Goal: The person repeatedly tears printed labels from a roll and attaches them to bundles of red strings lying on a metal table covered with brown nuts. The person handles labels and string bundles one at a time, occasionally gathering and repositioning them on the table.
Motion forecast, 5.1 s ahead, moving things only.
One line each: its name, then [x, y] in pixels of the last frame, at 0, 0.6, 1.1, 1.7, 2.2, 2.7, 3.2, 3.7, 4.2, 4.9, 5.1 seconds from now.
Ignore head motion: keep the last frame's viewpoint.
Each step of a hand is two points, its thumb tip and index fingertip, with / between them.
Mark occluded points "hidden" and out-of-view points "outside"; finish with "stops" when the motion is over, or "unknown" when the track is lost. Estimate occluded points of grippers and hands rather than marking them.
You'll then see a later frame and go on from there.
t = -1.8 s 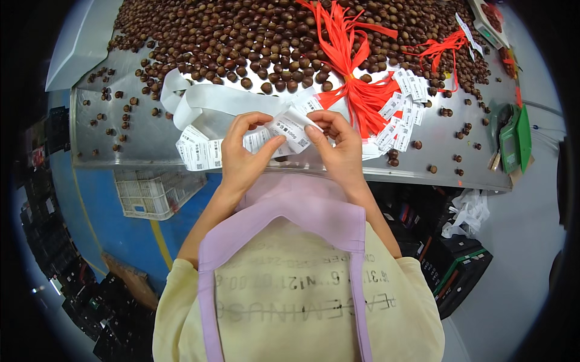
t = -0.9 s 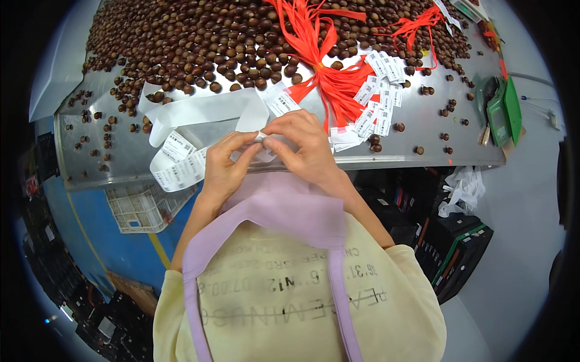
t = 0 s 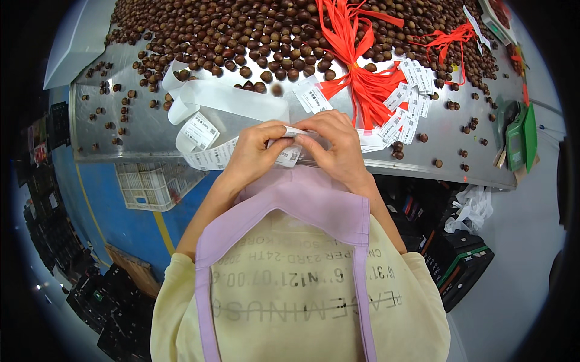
roll of white printed labels with trailing backing strip: [216, 149] [218, 146] [216, 146] [217, 146] [220, 144] [219, 144] [220, 144] [219, 146] [226, 141] [220, 141] [226, 141]
left hand: [294, 143]/[297, 136] [297, 141]/[291, 136] [285, 134]/[283, 134] [287, 133]/[285, 132] [290, 132]/[288, 131] [290, 133]/[288, 132] [287, 134]/[286, 133] [286, 133]/[285, 132] [301, 128]/[300, 127] [293, 125]/[291, 123] [302, 122]/[302, 122]
right hand: [301, 138]/[303, 128] [308, 134]/[311, 130] [337, 101]/[343, 103] [341, 101]/[342, 108] [345, 102]/[344, 102] [373, 107]/[371, 112] [388, 103]/[375, 95] [340, 86]/[342, 93] [335, 107]/[332, 105] [339, 93]/[336, 100] [345, 100]/[337, 106]

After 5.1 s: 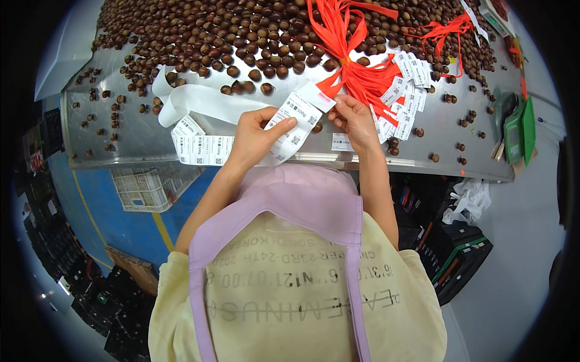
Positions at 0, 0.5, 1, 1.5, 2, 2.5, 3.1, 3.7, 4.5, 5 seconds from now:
roll of white printed labels with trailing backing strip: [216, 145] [216, 140] [213, 139] [216, 142] [223, 139] [224, 140] [224, 139] [227, 130] [231, 118] [193, 108]
left hand: [293, 122]/[293, 121] [286, 115]/[286, 115] [278, 115]/[279, 114] [289, 118]/[290, 116] [304, 119]/[306, 116] [306, 116]/[305, 113] [307, 113]/[307, 114] unknown
right hand: [337, 96]/[329, 102] [313, 99]/[313, 103] [329, 80]/[336, 87] [324, 102]/[323, 104] [322, 106]/[315, 104] [324, 110]/[317, 101] [326, 109]/[317, 102] [328, 108]/[319, 102] [403, 97]/[412, 93] [328, 90]/[335, 84]

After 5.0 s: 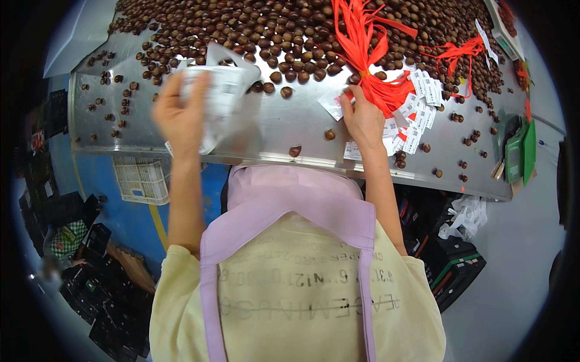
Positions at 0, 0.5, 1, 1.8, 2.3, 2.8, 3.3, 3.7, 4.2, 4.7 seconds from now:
roll of white printed labels with trailing backing strip: [216, 101] [225, 133] [227, 132] [225, 129] [220, 140] [224, 142] [230, 144] [237, 139] [226, 137] [225, 137]
left hand: [203, 78]/[200, 68] [303, 121]/[304, 113] [306, 126]/[304, 118] [311, 148]/[305, 141] [297, 128]/[297, 122] [306, 134]/[305, 128] [317, 130]/[316, 125] [333, 119]/[332, 115] [314, 113]/[313, 106] [327, 117]/[325, 116]
right hand: [343, 99]/[351, 94] [342, 109]/[345, 100] [317, 125]/[321, 118] [322, 122]/[328, 117] [348, 107]/[350, 105] [348, 95]/[362, 98] [345, 106]/[343, 105] [346, 109]/[339, 103] stops

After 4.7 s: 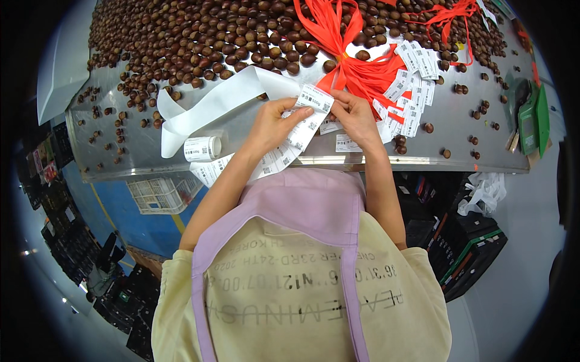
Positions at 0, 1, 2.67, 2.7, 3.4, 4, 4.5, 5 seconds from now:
roll of white printed labels with trailing backing strip: [217, 147] [217, 146] [182, 116] [180, 120] [157, 154] stops
bundle of red strings with white tags: [344, 61] [345, 62] [352, 55] [352, 54] [346, 49] [406, 12] [368, 10] [224, 55]
left hand: [310, 112]/[310, 110] [310, 104]/[311, 106] [143, 63]/[115, 78] [143, 63]/[112, 78] [345, 82]/[334, 81] [328, 79]/[320, 69] [399, 110]/outside [170, 22]/outside
right hand: [329, 102]/[322, 93] [333, 102]/[324, 93] [344, 59]/[361, 49] [344, 59]/[361, 49] [336, 50]/[346, 52] outside outside outside

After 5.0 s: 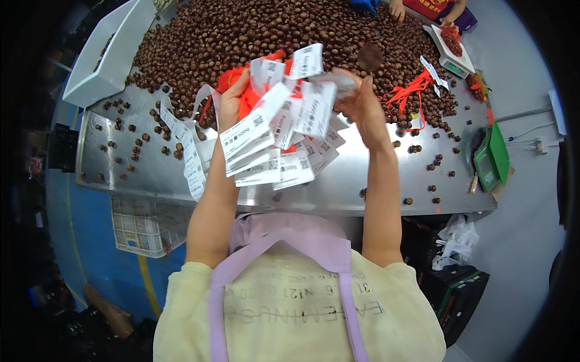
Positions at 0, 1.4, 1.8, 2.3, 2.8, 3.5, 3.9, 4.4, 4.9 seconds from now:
bundle of red strings with white tags: [267, 104] [246, 90] [238, 103] [241, 99] [249, 99] [279, 100] [247, 91] [257, 74] [285, 68]
left hand: [243, 72]/[263, 62] [223, 71]/[235, 69] [242, 67]/[246, 72] [245, 67]/[251, 74] [255, 72]/[259, 81] [294, 100]/[297, 100] [243, 79]/[258, 74] [248, 50]/[270, 36] [278, 51]/[285, 45]
right hand: [368, 76]/[335, 71] [276, 124]/[304, 79] [276, 157]/[265, 145] [311, 157]/[294, 142] [296, 145]/[287, 138] [210, 192]/[202, 175] [298, 127]/[290, 119] [300, 138]/[312, 82] [335, 48]/[330, 47]

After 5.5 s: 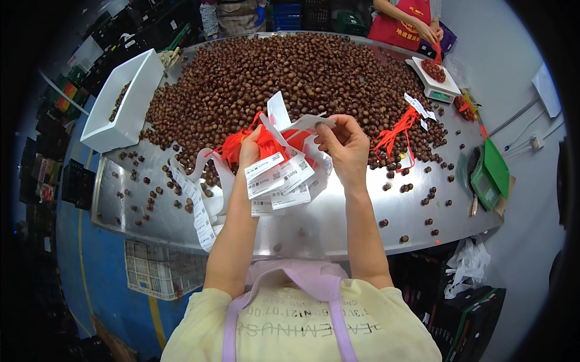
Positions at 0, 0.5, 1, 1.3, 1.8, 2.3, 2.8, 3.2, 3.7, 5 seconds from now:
bundle of red strings with white tags: [269, 147] [269, 154] [267, 153] [266, 154] [218, 136] [224, 155] [236, 153] [263, 153] [298, 174] [368, 184]
left hand: [262, 123]/[289, 120] [261, 125]/[288, 120] [262, 129]/[284, 126] [261, 130]/[284, 126] [203, 132]/[231, 114] [200, 132]/[219, 127] [224, 126]/[230, 143] [263, 136]/[265, 152] [314, 178]/[316, 181] [360, 212]/[357, 191]
right hand: [318, 127]/[325, 122] [299, 165]/[324, 131] [305, 174]/[319, 141] [305, 176]/[318, 143] [296, 175]/[292, 144] [276, 195]/[274, 170] [302, 177]/[295, 168] [322, 164]/[315, 159] [316, 164]/[300, 171] [383, 155]/[376, 149]

